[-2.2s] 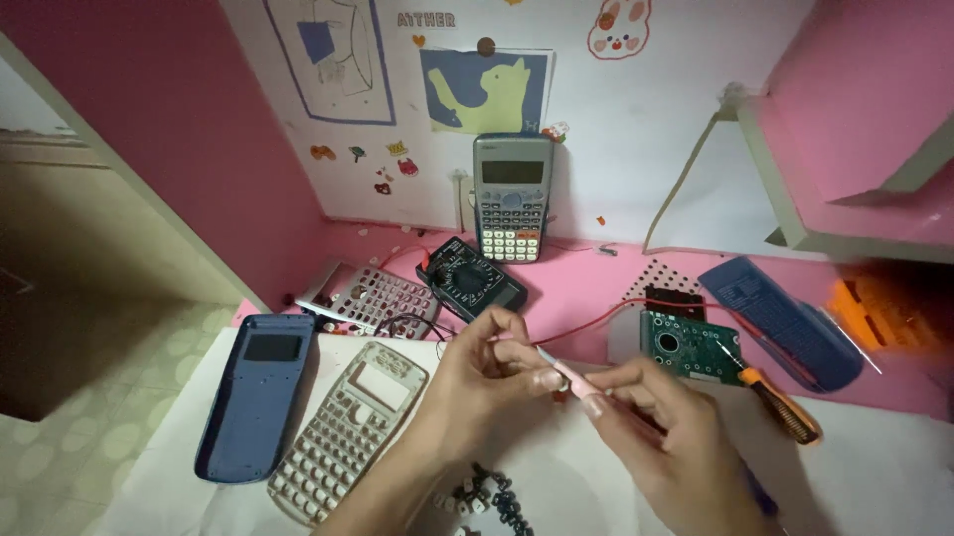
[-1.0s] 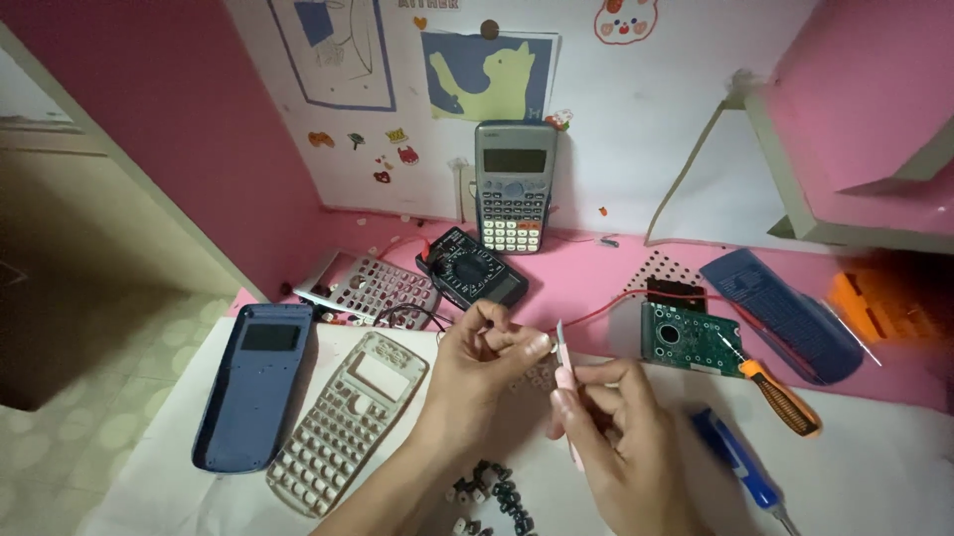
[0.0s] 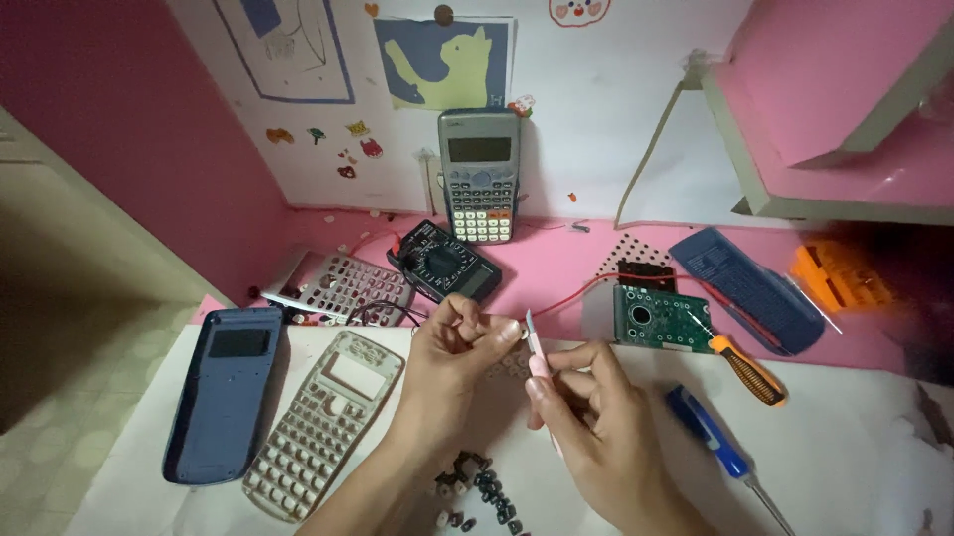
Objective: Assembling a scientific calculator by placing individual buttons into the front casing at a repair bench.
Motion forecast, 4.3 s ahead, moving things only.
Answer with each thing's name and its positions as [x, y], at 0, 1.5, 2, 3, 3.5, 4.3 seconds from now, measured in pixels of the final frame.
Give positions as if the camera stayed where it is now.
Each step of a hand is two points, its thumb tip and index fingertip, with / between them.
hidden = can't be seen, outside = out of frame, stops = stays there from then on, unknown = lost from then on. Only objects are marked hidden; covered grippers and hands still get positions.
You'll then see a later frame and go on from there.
pink craft knife: [543, 378] [559, 363] [546, 368] [555, 364] [550, 368] [575, 356]
small white calculator button: [525, 331] [527, 335] [523, 330] [535, 344] [536, 346] [535, 338]
left hand: [512, 330]/[472, 338] [515, 333]/[475, 343] [515, 331]/[489, 326] [530, 351]/[511, 325] [533, 352]/[519, 318] [523, 340]/[515, 302]
right hand: [535, 385]/[544, 382] [553, 376]/[562, 364] [538, 380]/[548, 368] [545, 378]/[558, 364] [539, 383]/[553, 374] [569, 367]/[579, 351]

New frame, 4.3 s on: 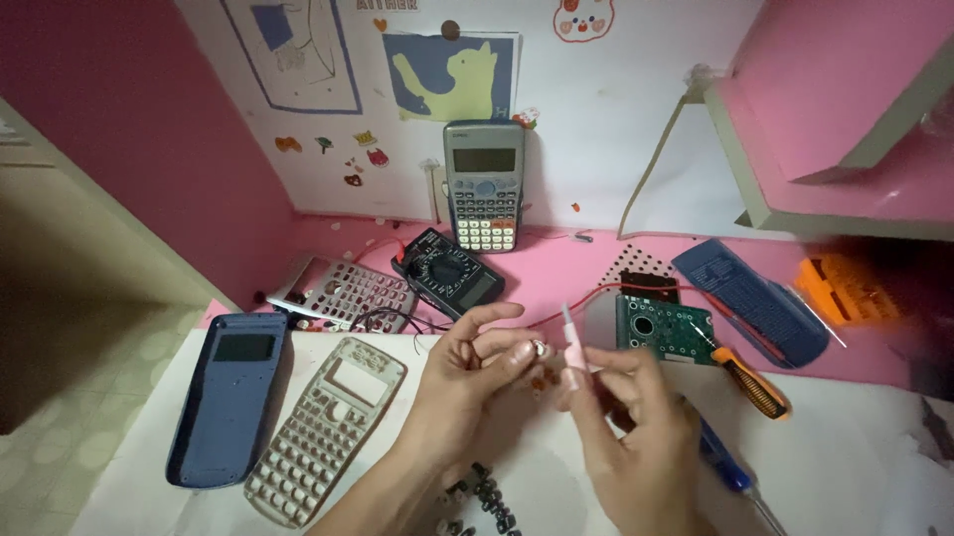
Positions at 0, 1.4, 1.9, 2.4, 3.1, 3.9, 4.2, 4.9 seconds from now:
pink craft knife: [580, 368] [560, 380] [603, 351] [603, 351] [600, 353] [495, 512] [497, 510] [493, 519]
left hand: [528, 350]/[520, 312] [523, 348]/[508, 315] [503, 389]/[517, 385] [492, 395]/[515, 381] [466, 389]/[521, 351] [475, 313]/[480, 313] [479, 317]/[484, 316] [488, 320]/[491, 321]
right hand: [574, 378]/[583, 362] [552, 390]/[560, 376] [597, 356]/[606, 347] [593, 357]/[605, 348] [594, 359]/[603, 350] [494, 500]/[454, 505] [493, 508]/[449, 502] [490, 526]/[457, 515]

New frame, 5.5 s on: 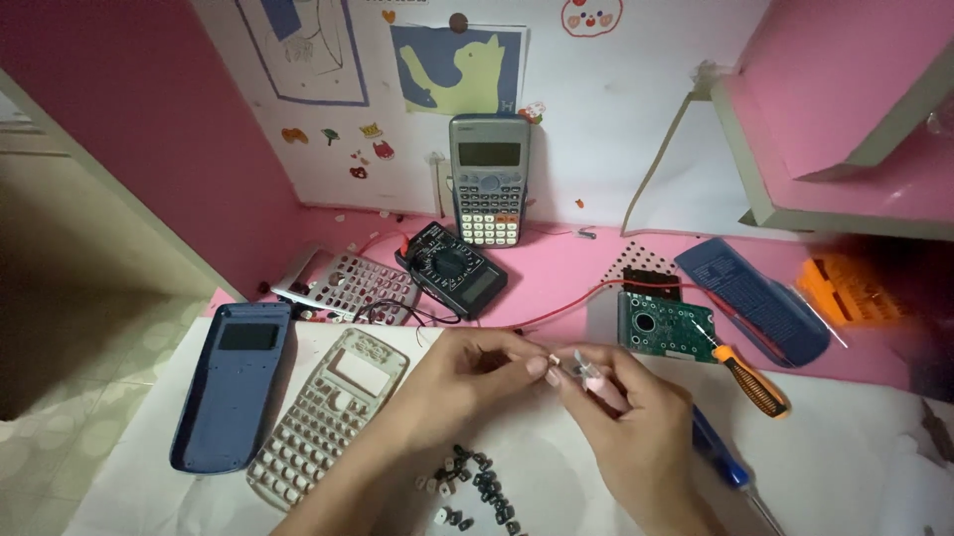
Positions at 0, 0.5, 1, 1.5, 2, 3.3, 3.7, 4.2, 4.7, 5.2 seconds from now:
pink craft knife: [605, 392] [589, 379] [567, 365] [561, 367] [558, 366] [566, 367] stops
small white calculator button: [553, 360] [547, 360] [534, 341] [533, 343] [528, 341] [536, 343] [543, 350] [529, 339] [536, 346] [539, 352]
left hand: [549, 365]/[559, 371] [543, 363]/[548, 372] [527, 338]/[528, 351] [530, 346]/[536, 357] [523, 340]/[527, 352] [532, 339]/[534, 356] [538, 345]/[544, 358] [522, 335]/[526, 343] [530, 341]/[537, 351] [539, 348]/[542, 356]
right hand: [556, 378]/[561, 359] [548, 385]/[562, 347] [558, 374]/[545, 328] [552, 378]/[542, 337] [551, 382]/[543, 343] stops

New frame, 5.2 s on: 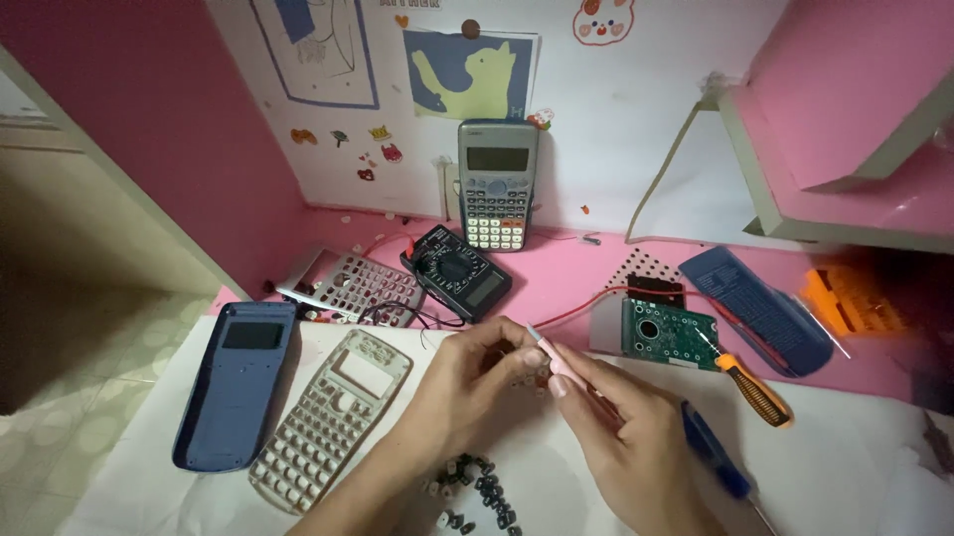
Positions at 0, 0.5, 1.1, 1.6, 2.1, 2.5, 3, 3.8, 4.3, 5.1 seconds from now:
pink craft knife: [569, 375] [572, 375] [593, 386] [581, 379] [574, 380] [566, 378] [570, 378] [572, 377] [578, 377] [574, 393]
small white calculator button: [544, 356] [549, 358] [556, 376] [543, 353] [552, 359] [541, 343] [546, 350] [544, 348] [544, 350] [536, 364]
left hand: [544, 352]/[547, 360] [546, 353]/[549, 363] [555, 373]/[558, 378] [539, 355]/[542, 363] [545, 356]/[546, 370] [536, 343]/[540, 354] [539, 348]/[545, 359] [538, 346]/[541, 361] [538, 345]/[538, 376] [538, 358]/[543, 375]
right hand: [560, 385]/[552, 347] [563, 384]/[551, 346] [558, 392]/[545, 365] [577, 387]/[584, 371] [565, 387]/[577, 380] [558, 384]/[569, 380] [558, 383]/[571, 375] [564, 382]/[574, 377] [571, 383]/[579, 375] [558, 401]/[568, 381]

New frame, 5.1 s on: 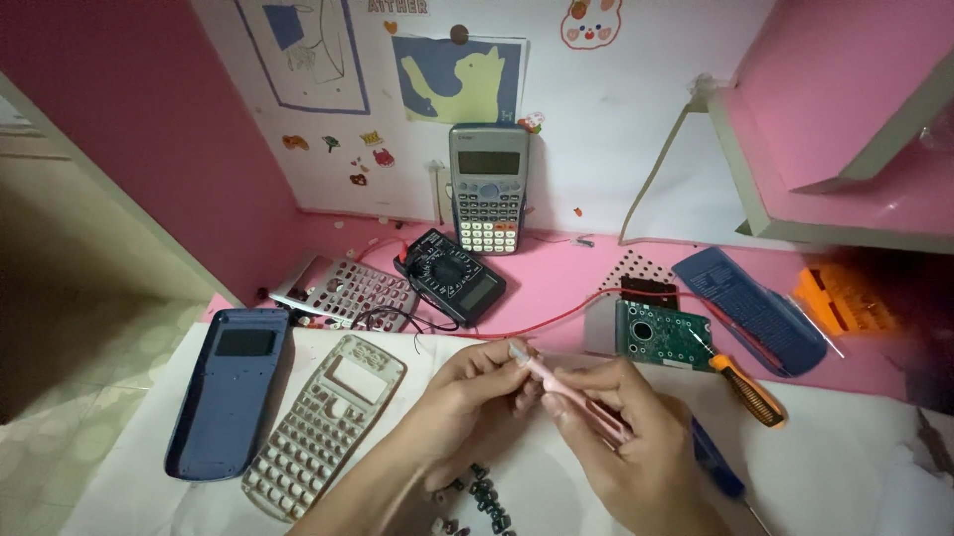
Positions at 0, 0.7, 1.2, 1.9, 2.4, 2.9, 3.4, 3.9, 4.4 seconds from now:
pink craft knife: [568, 396] [569, 380] stops
small white calculator button: [529, 368] [547, 354] stops
right hand: [552, 405]/[562, 385] [557, 384]/[572, 381] stops

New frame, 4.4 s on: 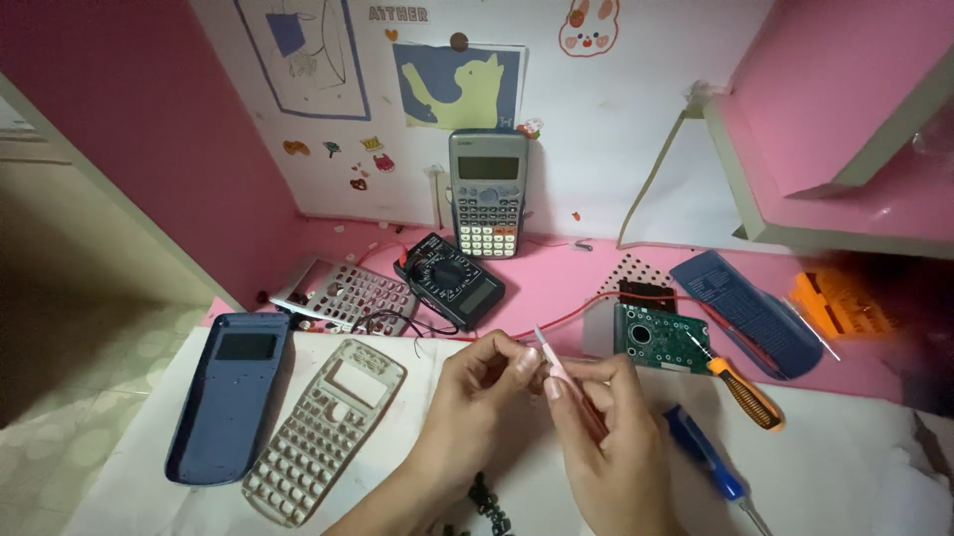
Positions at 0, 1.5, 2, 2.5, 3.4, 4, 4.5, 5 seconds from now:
pink craft knife: [565, 384] [519, 376] [521, 373] [525, 374] [582, 346] [564, 362] [550, 364] [551, 368]
small white calculator button: [540, 357] hidden hidden hidden [513, 330] [526, 338] stops
left hand: [535, 353]/[536, 378] [505, 330]/[512, 350] [508, 327]/[515, 350] [513, 333]/[518, 357] [505, 333]/[517, 342] [517, 340]/[534, 347] [522, 343]/[534, 356] [518, 340]/[527, 358]

